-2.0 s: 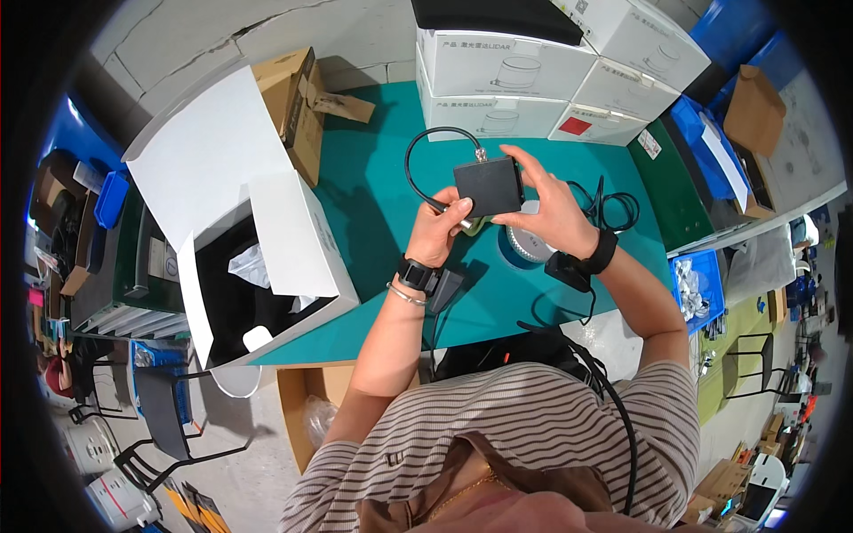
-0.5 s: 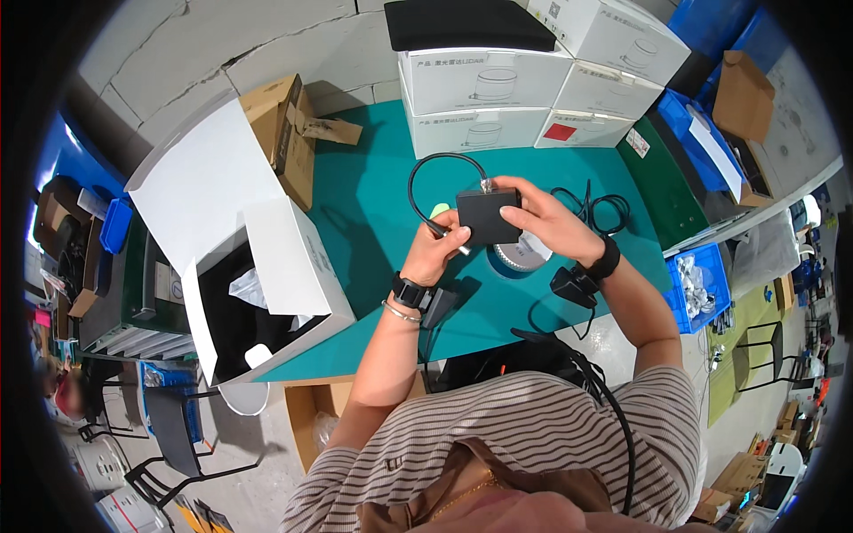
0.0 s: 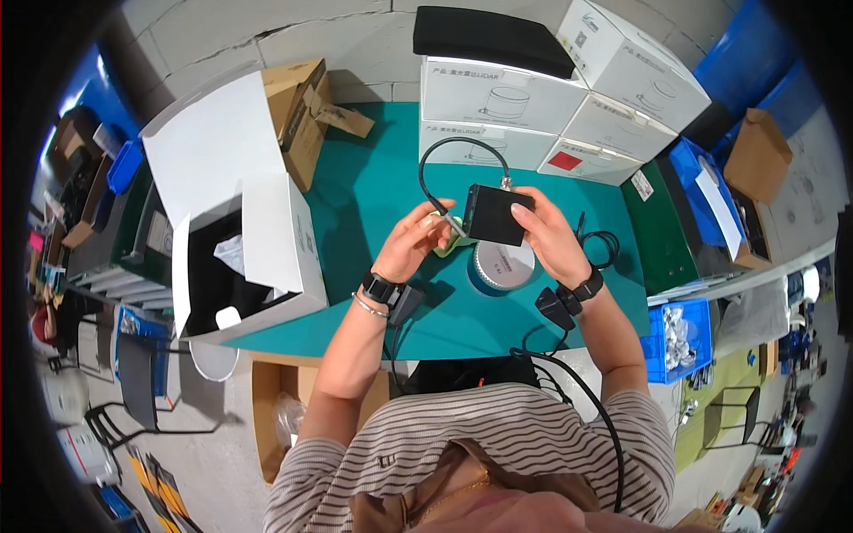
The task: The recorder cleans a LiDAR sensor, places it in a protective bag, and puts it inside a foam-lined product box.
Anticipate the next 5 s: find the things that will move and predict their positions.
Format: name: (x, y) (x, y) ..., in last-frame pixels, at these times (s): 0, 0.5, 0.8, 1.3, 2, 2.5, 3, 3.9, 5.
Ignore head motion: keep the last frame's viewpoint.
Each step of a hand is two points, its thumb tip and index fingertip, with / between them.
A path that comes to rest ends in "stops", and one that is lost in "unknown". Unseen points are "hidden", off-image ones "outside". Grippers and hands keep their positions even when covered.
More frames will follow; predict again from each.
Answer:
black interface box with short cable: (498, 216) (513, 226) (553, 185) (556, 169) (551, 175) (556, 207) (551, 211) (547, 211) (545, 199)
green cleaning cloth: (453, 240) (453, 240) (453, 240) (446, 194) (518, 161) (515, 204) (517, 225) (524, 229) (462, 206)
left hand: (432, 217)/(451, 205) (462, 228)/(471, 221) (457, 222)/(456, 204) (439, 213)/(434, 205) (510, 179)/(512, 166) (496, 200)/(495, 183) (507, 220)/(505, 202) (534, 253)/(536, 251) (460, 208)/(450, 188)
right hand: (510, 208)/(501, 198) (536, 209)/(510, 203) (584, 174)/(552, 160) (579, 163)/(558, 157) (580, 171)/(549, 160) (577, 200)/(552, 168) (570, 197)/(550, 171) (529, 228)/(541, 195) (547, 204)/(552, 179)

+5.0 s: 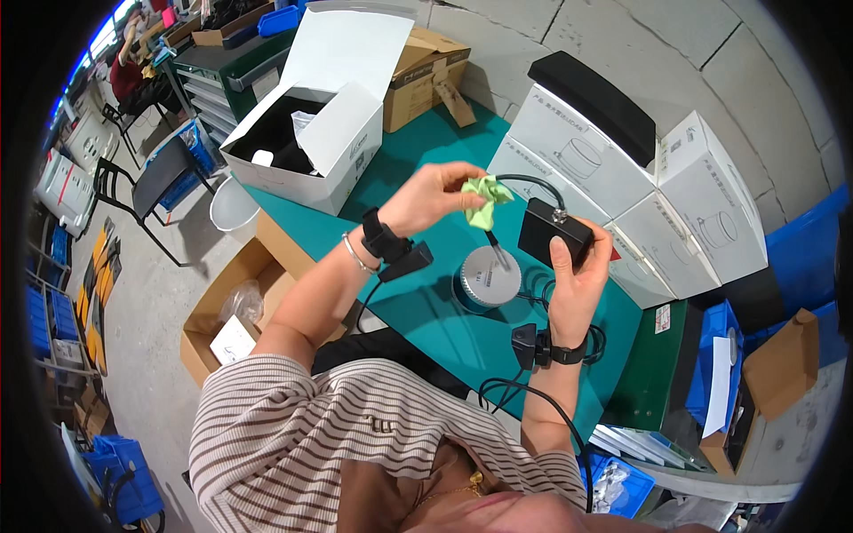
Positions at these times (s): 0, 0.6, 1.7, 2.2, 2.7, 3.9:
black interface box with short cable: (554, 236) (560, 233) (452, 221) (487, 205) (506, 216) (384, 146)
green cleaning cloth: (485, 200) (444, 235) stops
white foam-lined product box: (300, 144) (300, 144) (295, 144) (298, 145) (328, 188) (340, 185)
left hand: (483, 202)/(488, 187) (455, 234)/(455, 199) (330, 184)/(325, 150) (326, 190)/(307, 167) (375, 258)/(365, 247) (251, 168)/(256, 146)
right hand: (553, 239)/(571, 224) (589, 238)/(583, 216) (471, 211)/(467, 203) (507, 194)/(500, 183) (528, 204)/(516, 195) (383, 154)/(391, 133)

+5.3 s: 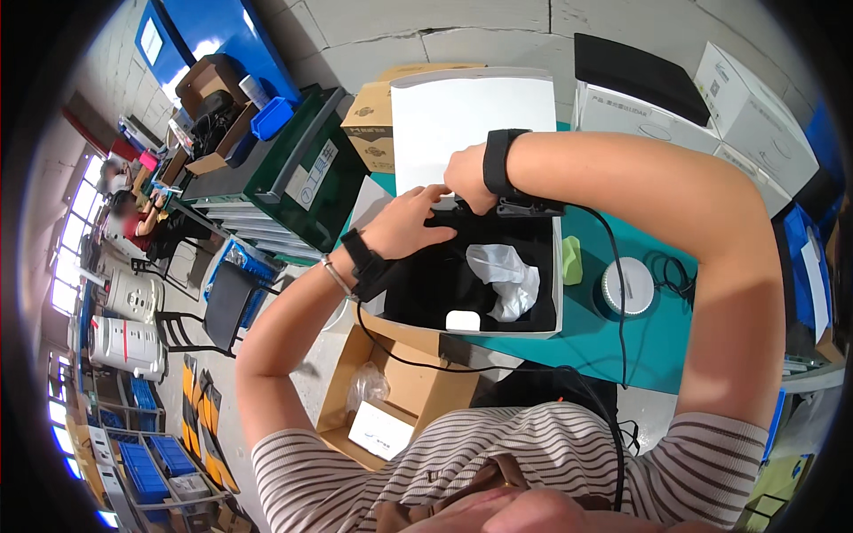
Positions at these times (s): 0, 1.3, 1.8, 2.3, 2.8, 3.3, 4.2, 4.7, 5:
black interface box with short cable: (462, 209) (456, 207) (469, 186) (476, 193) (466, 188) (457, 196) (462, 213) stops
left hand: (452, 234)/(446, 194) (441, 216)/(448, 196) (464, 207)/(465, 173) (457, 207)/(454, 180) (450, 205)/(448, 183) (456, 212)/(447, 186) (445, 228)/(437, 205) (450, 232)/(451, 211) (456, 223)/(458, 204)
right hand: (487, 204)/(479, 194) (483, 215)/(467, 194) (483, 205)/(478, 179) (475, 187)/(491, 187) (481, 197)/(488, 183) (466, 207)/(458, 180) (509, 215)/(492, 204) (504, 216)/(496, 210) (497, 203)/(486, 193)

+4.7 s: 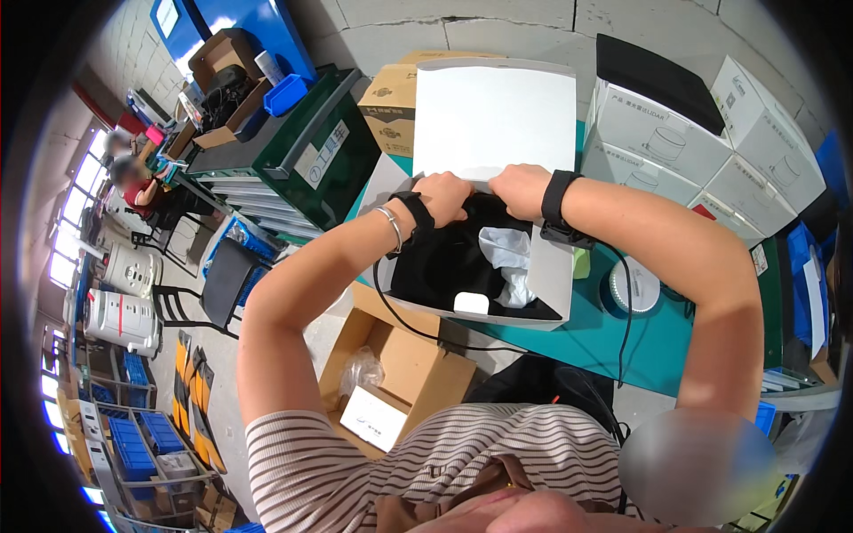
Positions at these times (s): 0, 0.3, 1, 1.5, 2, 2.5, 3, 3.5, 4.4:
left hand: (461, 218)/(464, 196) (468, 209)/(471, 190) (453, 217)/(450, 201) (449, 219)/(445, 205) (449, 217)/(446, 202) (445, 204)/(450, 191) (462, 223)/(466, 201) (561, 331)/(587, 263) (571, 291)/(588, 280)
right hand: (517, 205)/(509, 199) (511, 191)/(501, 181) (508, 192)/(500, 191) (515, 189)/(507, 192) (503, 213)/(503, 209) (505, 209)/(502, 202) (657, 275)/(661, 240) (647, 341)/(658, 303) (587, 258)/(577, 254)

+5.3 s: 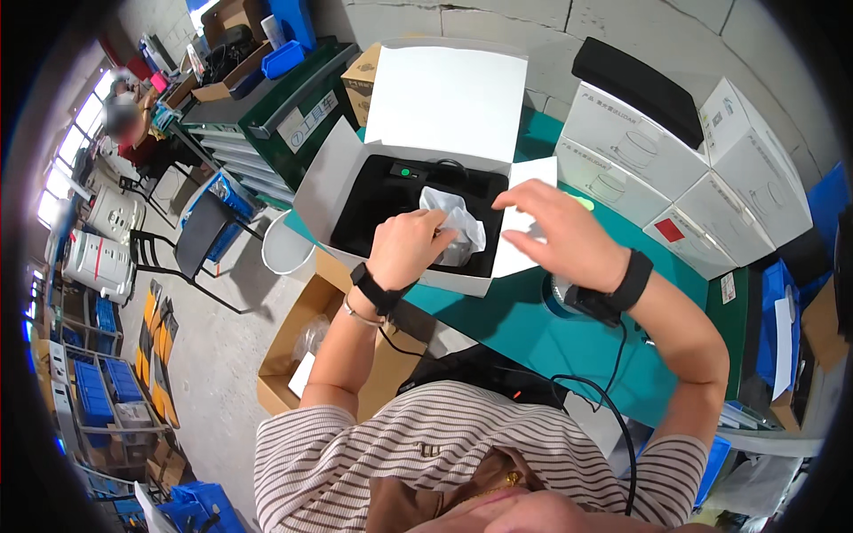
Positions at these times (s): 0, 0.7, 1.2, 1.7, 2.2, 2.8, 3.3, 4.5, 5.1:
translucent white protective bag: (454, 224) (603, 248) (578, 226) (570, 241) (576, 272) (554, 278) (582, 263) (592, 234) (574, 243)
round silver LiDAR sensor: (565, 296) (565, 296) (565, 296) (565, 296) (565, 296) (568, 289) (580, 283) (593, 262) (591, 259)
left hand: (448, 235)/(442, 221) (569, 278)/(566, 274) (547, 326)/(565, 291) (529, 320)/(543, 294) (532, 347)/(554, 326) (533, 321)/(539, 283) (538, 297)/(534, 285) (559, 260)/(569, 263) (585, 280)/(591, 283)
right hand: (516, 229)/(515, 201) (634, 262)/(640, 252) (605, 282)/(604, 260) (613, 291)/(611, 274) (609, 312)/(607, 303) (554, 313)/(587, 257) (571, 302)/(599, 249) (584, 284)/(618, 235) (581, 287)/(613, 223)

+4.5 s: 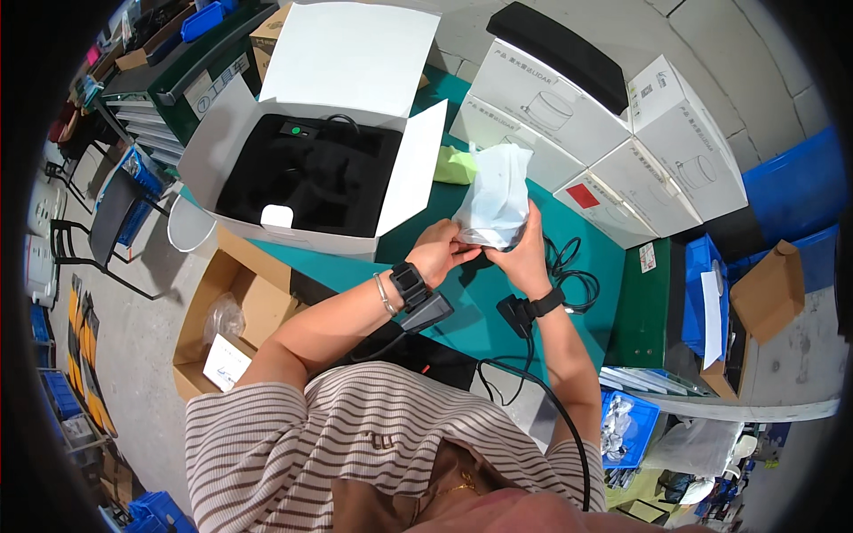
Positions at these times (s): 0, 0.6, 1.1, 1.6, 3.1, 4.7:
translucent white protective bag: (494, 195) (475, 204) (466, 215) (453, 234) (441, 261) (447, 264)
round silver LiDAR sensor: (494, 223) (491, 219) (487, 217) (473, 240) (468, 253) (476, 255)
coiled black sensor cable: (572, 277) (572, 277) (572, 277) (572, 277) (572, 277) (534, 264)
left hand: (458, 221)/(469, 224) (488, 243)/(495, 247) (489, 257)/(493, 266) (496, 263)/(500, 271) (471, 268)/(473, 243) (478, 255)/(472, 241)
right hand: (486, 246)/(524, 197) (482, 250)/(519, 183) (488, 248)/(500, 187) (489, 259)/(480, 212) (565, 313)/(573, 303) (514, 283)/(528, 265)

